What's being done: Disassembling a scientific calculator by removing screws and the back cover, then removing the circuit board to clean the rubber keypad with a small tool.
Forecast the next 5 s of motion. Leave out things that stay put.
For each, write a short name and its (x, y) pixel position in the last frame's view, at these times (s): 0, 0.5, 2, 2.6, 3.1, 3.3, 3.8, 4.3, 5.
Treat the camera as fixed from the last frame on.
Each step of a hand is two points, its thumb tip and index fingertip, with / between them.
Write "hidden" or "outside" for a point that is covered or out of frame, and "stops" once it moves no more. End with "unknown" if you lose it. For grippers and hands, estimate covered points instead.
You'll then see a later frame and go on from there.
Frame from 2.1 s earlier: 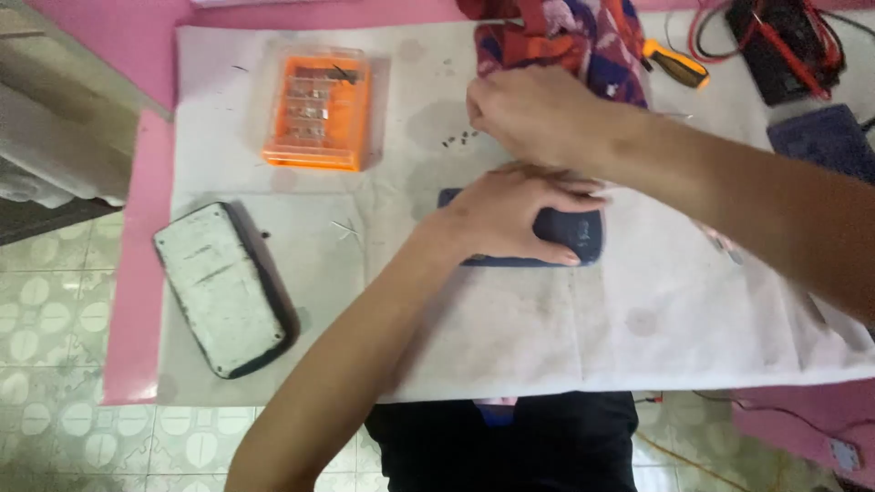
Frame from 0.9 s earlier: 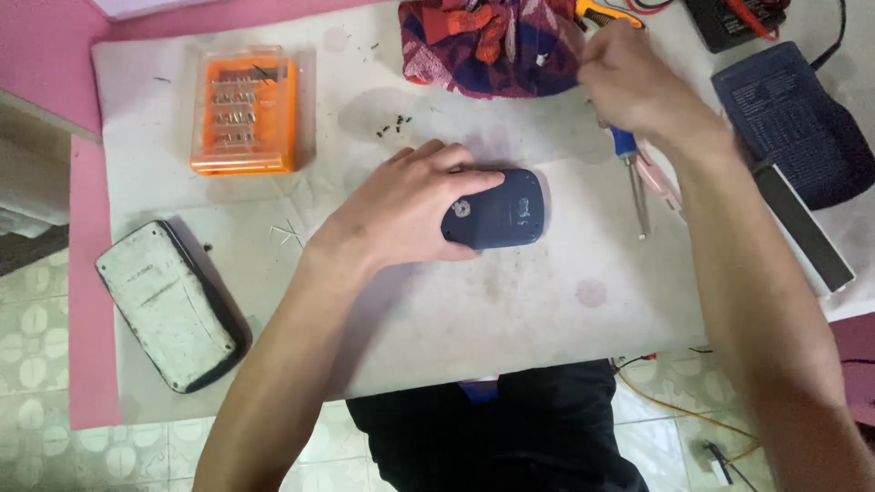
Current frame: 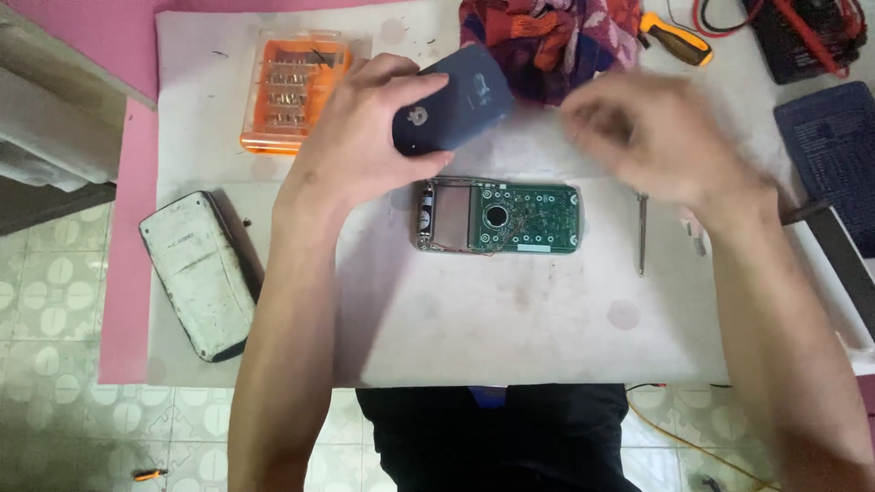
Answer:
dark blue calculator back cover: (431, 112) (414, 66) (390, 85) (390, 85) (390, 85) (390, 85) (390, 85) (397, 89) (382, 74)
calculator front shell with keys: (496, 217) (490, 218) (492, 256) (493, 255) (505, 260) (507, 260) (481, 258) stops
green circuit board with display: (513, 217) (507, 220) (504, 268) (501, 267) (507, 274) (509, 274) (484, 271) stops
small black battery: (427, 213) (425, 214) (440, 211) (451, 203) (492, 190) (503, 189) (462, 189) (452, 194) (452, 194)
left hand: (444, 158)/(443, 81) (401, 86)/(415, 60) (423, 117)/(423, 134) (455, 214)/(437, 204) (457, 172)/(460, 163) (493, 210)/(494, 180) (447, 203)/(451, 191) (424, 124)/(404, 115) (384, 144)/(370, 69)
right hand: (571, 134)/(562, 114) (527, 180)/(547, 188) (499, 217)/(545, 234) (497, 232)/(553, 241) (542, 161)/(550, 168) (558, 185)/(561, 185) (553, 189)/(549, 189) (512, 206)/(510, 198) (531, 166)/(532, 163)

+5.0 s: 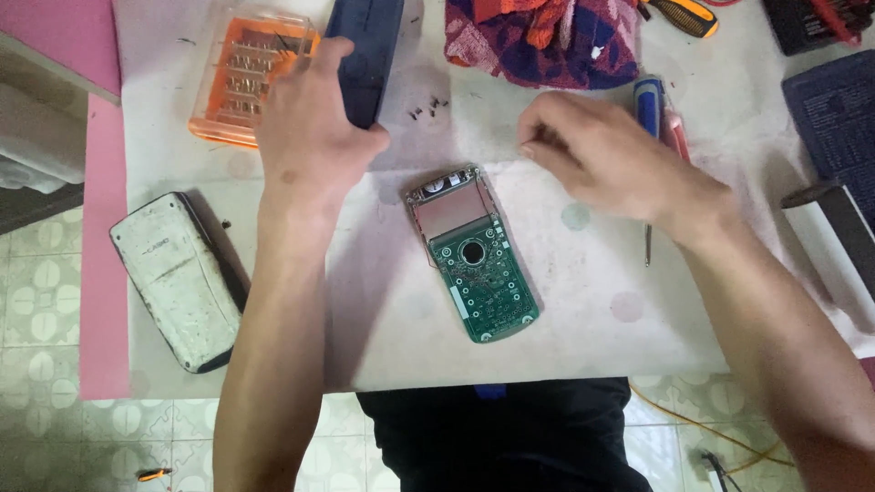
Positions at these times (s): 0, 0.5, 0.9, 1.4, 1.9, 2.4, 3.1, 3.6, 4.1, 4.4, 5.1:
dark blue calculator back cover: (361, 55) (348, 53) (325, 77) stops
small black battery: (444, 183) (444, 183) (442, 184) (480, 179) (485, 181) (510, 157) (546, 124) (550, 142) stops
orange screwdriver bit case: (254, 77) (223, 102) stops
left hand: (369, 132)/(349, 49) (386, 100)/(383, 92) (421, 228)/(396, 191) (460, 226)/(438, 179) (461, 225)/(451, 175) (463, 223)/(429, 181) (460, 202)/(437, 191) (442, 128)/(405, 179) (433, 144)/(439, 115) (454, 196)/(463, 172) (459, 286)/(451, 185)
right hand: (528, 152)/(529, 148) (702, 64)/(698, 50) (550, 111)/(542, 102) (465, 201)/(449, 183) (460, 205)/(449, 187) (455, 200)/(462, 201) (524, 125)/(537, 94) (489, 259)/(493, 245) (496, 272)/(493, 267) (535, 214)/(534, 220) (523, 287)/(586, 225)

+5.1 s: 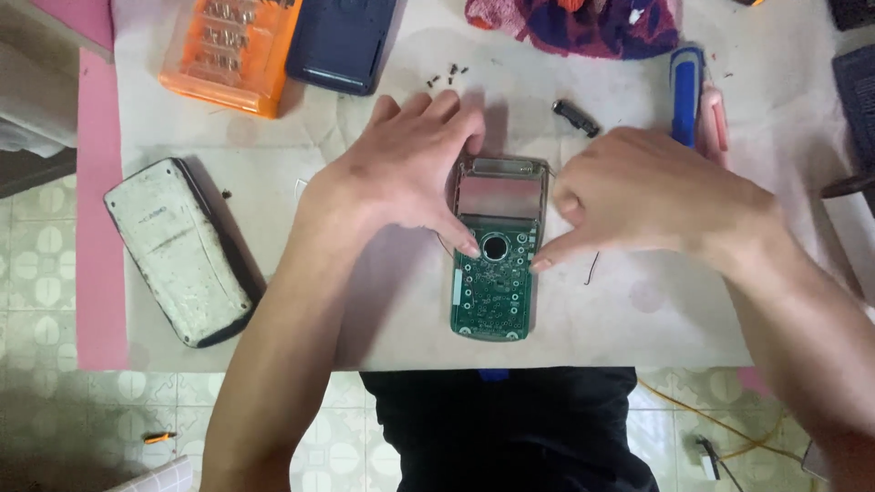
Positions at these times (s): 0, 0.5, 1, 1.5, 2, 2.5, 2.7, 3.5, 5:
left hand: (470, 270)/(465, 162) (466, 258)/(457, 154) (468, 255)/(459, 158) (467, 323)/(493, 163) (473, 324)/(492, 158) (493, 382)/(493, 297) (481, 391)/(483, 305) (430, 375)/(410, 296) (467, 325)/(483, 287)
right hand: (538, 274)/(614, 210) (512, 284)/(579, 218) (509, 299)/(552, 202) (510, 293)/(571, 228) (510, 293)/(568, 227) (509, 300)/(586, 258) (511, 301)/(589, 255) (530, 256)/(575, 246) (544, 349)/(510, 277)

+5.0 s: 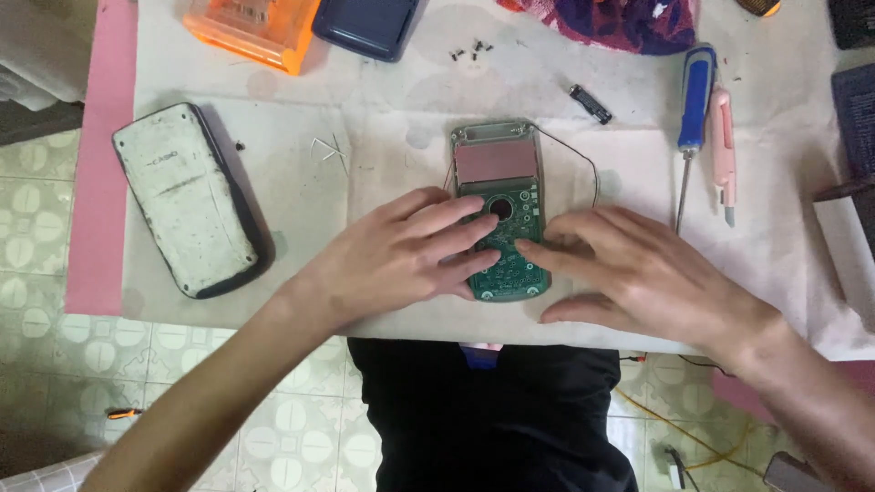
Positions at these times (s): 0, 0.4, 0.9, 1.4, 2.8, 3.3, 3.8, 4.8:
green circuit board with display: (503, 225) (506, 227) (498, 227) (495, 229) (523, 180) (741, 149) (857, 133) (759, 208)
left hand: (472, 292)/(492, 254) (485, 291)/(499, 255) (513, 312)/(466, 136) (502, 307)/(469, 141) (501, 311)/(462, 140) (503, 303)/(462, 134) (500, 270)/(488, 191) (457, 210)/(462, 206)
right hand: (544, 320)/(521, 242) (533, 300)/(528, 246) (520, 296)/(516, 246) (525, 299)/(517, 247) (602, 187)/(576, 172) unknown

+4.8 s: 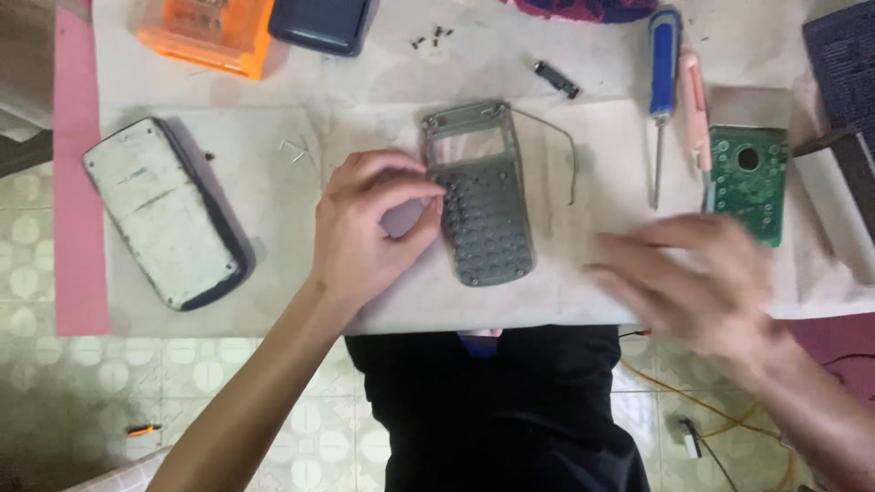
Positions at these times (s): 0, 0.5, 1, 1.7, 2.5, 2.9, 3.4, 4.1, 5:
calculator front shell with keys: (479, 193) (473, 195) (470, 196) (474, 199) (473, 196) (475, 197) (487, 192) (504, 186) (401, 148)
gray rubber keypad: (485, 220) (485, 220) (485, 220) (485, 220) (491, 231) (505, 256) (604, 262) (595, 263) (571, 238)
left hand: (436, 198)/(440, 193) (437, 193)/(436, 191) (462, 221)/(426, 152) (487, 287)/(424, 130) (487, 286)/(425, 130) (480, 301)/(418, 121) (479, 276)/(431, 126) (511, 288)/(527, 232) (433, 230)/(419, 237)
right hand: (594, 270)/(608, 246) (496, 282)/(495, 205) (501, 280)/(469, 150) (488, 202)/(476, 181) (488, 172)/(491, 176) (558, 190)/(543, 221) (652, 250)/(654, 241) (645, 331)/(651, 301) (539, 296)/(546, 286)

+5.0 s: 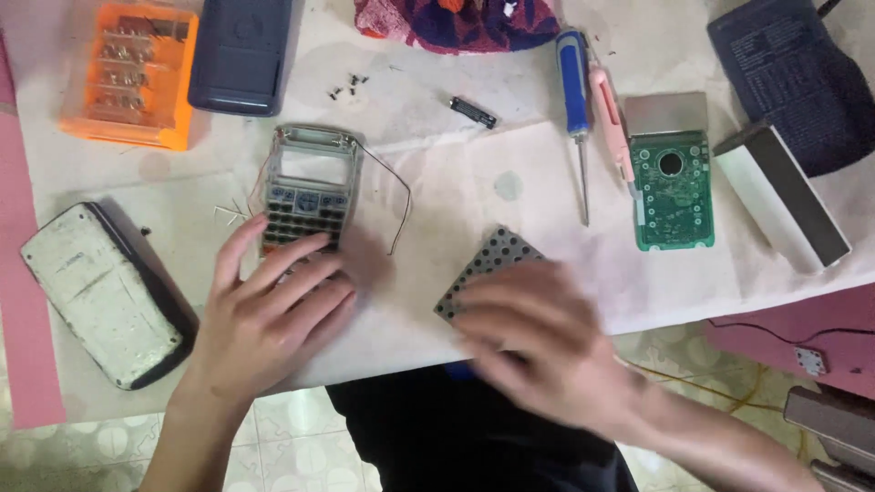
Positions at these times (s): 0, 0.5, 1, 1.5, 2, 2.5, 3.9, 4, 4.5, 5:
calculator front shell with keys: (304, 212) (294, 213) (291, 207) (262, 209) stops
gray rubber keypad: (489, 273) (496, 290) (496, 290) (496, 290) (503, 290) (488, 280) (456, 248) stops
slim pink metal-tipped tool: (611, 126) (611, 126) (611, 126) (610, 103) outside outside (562, 82) (562, 90) (578, 58) (533, 121)
left hand: (353, 283)/(342, 292) (474, 325)/(448, 300) (328, 216)/(226, 137) (514, 348)/(471, 301) (476, 342)/(485, 335) (457, 293)/(463, 270) (451, 294)/(369, 209) (449, 304)/(377, 241) (439, 325)/(408, 301) (404, 320)/(400, 304)
right hand: (457, 340)/(463, 329) (643, 114)/(647, 109) (629, 101)/(652, 122) (617, 137)/(666, 150) (597, 45)/(621, 20) outside/(617, 1) (585, 61)/(543, 70) (607, 101)/(550, 67) (609, 35)/(546, 48) (517, 125)/(501, 150)

